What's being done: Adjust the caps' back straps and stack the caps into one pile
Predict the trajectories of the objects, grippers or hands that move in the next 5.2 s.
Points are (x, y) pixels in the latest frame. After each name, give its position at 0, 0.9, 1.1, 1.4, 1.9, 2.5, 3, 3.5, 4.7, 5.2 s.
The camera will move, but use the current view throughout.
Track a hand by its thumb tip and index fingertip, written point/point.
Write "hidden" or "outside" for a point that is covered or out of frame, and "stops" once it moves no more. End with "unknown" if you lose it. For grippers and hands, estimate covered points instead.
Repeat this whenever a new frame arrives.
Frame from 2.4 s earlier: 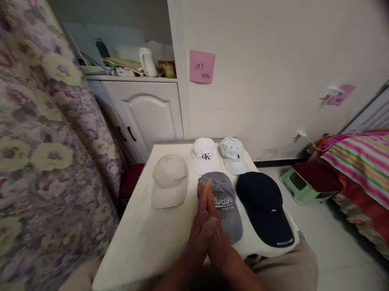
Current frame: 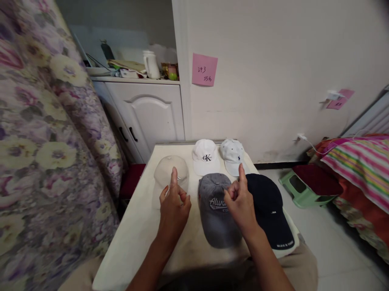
beige baseball cap: (170, 178) (170, 178) (170, 178) (170, 178) (167, 184) (170, 230) (184, 259) outside outside outside
left hand: (186, 196)/(174, 169) (191, 211)/(186, 218) (183, 216)/(180, 218) (163, 213)/(161, 210) (166, 206)/(165, 196) (162, 267)/(163, 242) (165, 264)/(170, 243) (162, 246)/(168, 237) outside (199, 286)/outside
right hand: (228, 191)/(242, 165) (193, 224)/(201, 235) (178, 244)/(187, 254) (177, 246)/(184, 256) (178, 243)/(182, 251) (209, 212)/(200, 207) (226, 226)/(218, 220) (221, 248)/(213, 238) outside/(198, 282) (211, 283)/(197, 283)

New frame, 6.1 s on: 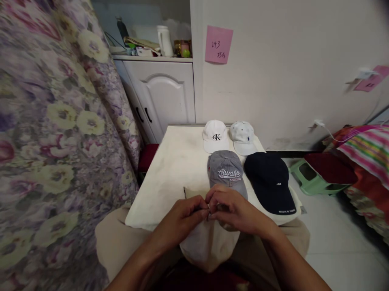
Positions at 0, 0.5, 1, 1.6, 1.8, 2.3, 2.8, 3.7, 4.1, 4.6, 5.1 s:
beige baseball cap: (208, 239) (208, 238) (205, 232) (204, 229) (203, 228) (200, 232) (200, 234) (204, 231) (203, 234) (200, 231) (196, 220)
left hand: (210, 212)/(207, 221) (209, 213)/(206, 220) (203, 200)/(199, 208) (204, 198)/(200, 206) (204, 198)/(201, 206) (206, 206)/(201, 211) (209, 209)/(204, 216) (208, 210)/(207, 217) (206, 213)/(206, 219) (198, 204)/(198, 210) (174, 180)/(178, 177)
right hand: (210, 218)/(213, 218) (210, 217)/(213, 215) (210, 209)/(203, 204) (212, 206)/(206, 205) (213, 202)/(211, 202) (209, 212)/(208, 205) (211, 208)/(206, 209) (226, 198)/(218, 195) (213, 204)/(211, 210) (230, 189)/(225, 193) (219, 194)/(212, 189)

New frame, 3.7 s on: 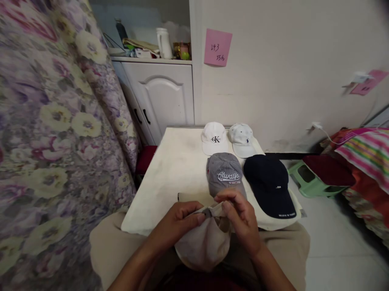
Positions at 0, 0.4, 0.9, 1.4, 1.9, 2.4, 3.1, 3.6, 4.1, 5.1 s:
beige baseball cap: (203, 238) (202, 242) (199, 240) (194, 226) (183, 219) (182, 217) (174, 220) (170, 213) (175, 175) (181, 139)
left hand: (207, 216)/(206, 223) (206, 219)/(205, 226) (197, 211)/(197, 217) (173, 184)/(176, 181) (165, 189)/(173, 188) (164, 186)/(172, 185) (159, 195)/(163, 188) (151, 240)/(153, 221) unknown
right hand: (226, 203)/(218, 200) (213, 209)/(210, 215) (230, 193)/(225, 198) (219, 199)/(211, 193) (215, 200)/(204, 195) (209, 200)/(202, 194) (201, 187)/(197, 185) (199, 182)/(195, 179) (198, 187)/(185, 193) (182, 200)/(177, 205)

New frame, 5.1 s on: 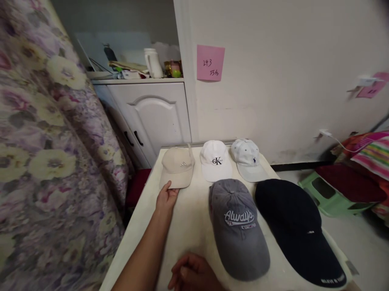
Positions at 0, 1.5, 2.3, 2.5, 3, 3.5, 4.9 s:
beige baseball cap: (177, 167) (179, 178) stops
gray 'Always' baseball cap: (238, 225) (238, 225) (238, 225) (238, 225) (238, 225) (237, 228) outside
left hand: (171, 182)/(169, 175) (166, 189)/(168, 187) (168, 193)/(171, 191) (169, 194)/(171, 193) (193, 214)/(193, 212) (213, 207)/(214, 205) outside/(202, 281)
right hand: (181, 271)/(175, 273) outside/(193, 290) (276, 255)/(271, 251) (273, 252)/(269, 246) (266, 242)/(263, 232) (266, 241)/(262, 236) (312, 254)/(299, 259)

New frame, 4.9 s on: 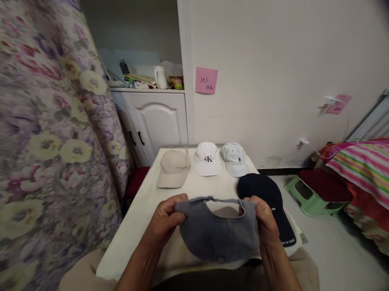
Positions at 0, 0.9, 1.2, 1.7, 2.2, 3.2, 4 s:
gray 'Always' baseball cap: (219, 231) (214, 268) (211, 270) (210, 272) (208, 272) (206, 270) (207, 269)
left hand: (185, 216)/(185, 216) (205, 247)/(202, 248) (206, 254)/(206, 259) (202, 246)/(203, 255) (198, 239)/(204, 254) (206, 247)/(204, 249) (203, 246)/(201, 252)
right hand: (256, 207)/(251, 214) (217, 255)/(213, 240) (214, 258)/(210, 244) (207, 256)/(205, 240) (208, 258)/(208, 245) (204, 259)/(206, 243) (212, 252)/(208, 243)

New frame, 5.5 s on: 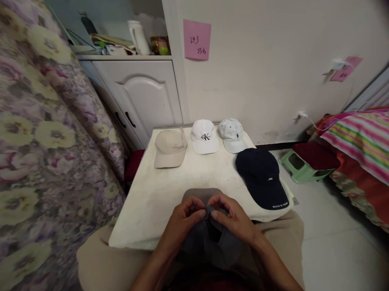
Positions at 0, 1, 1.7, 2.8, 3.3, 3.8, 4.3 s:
gray 'Always' baseball cap: (210, 233) (209, 233) (209, 237) (209, 237) (210, 220) (208, 198) (211, 198)
left hand: (207, 212)/(203, 210) (199, 213)/(194, 207) (186, 218)/(183, 214) (189, 221)/(188, 216) (184, 160)/(180, 158) (192, 158)/(195, 158) (190, 180)/(190, 178)
right hand: (212, 214)/(210, 210) (218, 204)/(220, 208) (227, 210)/(230, 212) (232, 196)/(235, 202) (235, 162)/(237, 165) (224, 162)/(218, 166) (225, 170)/(221, 170)

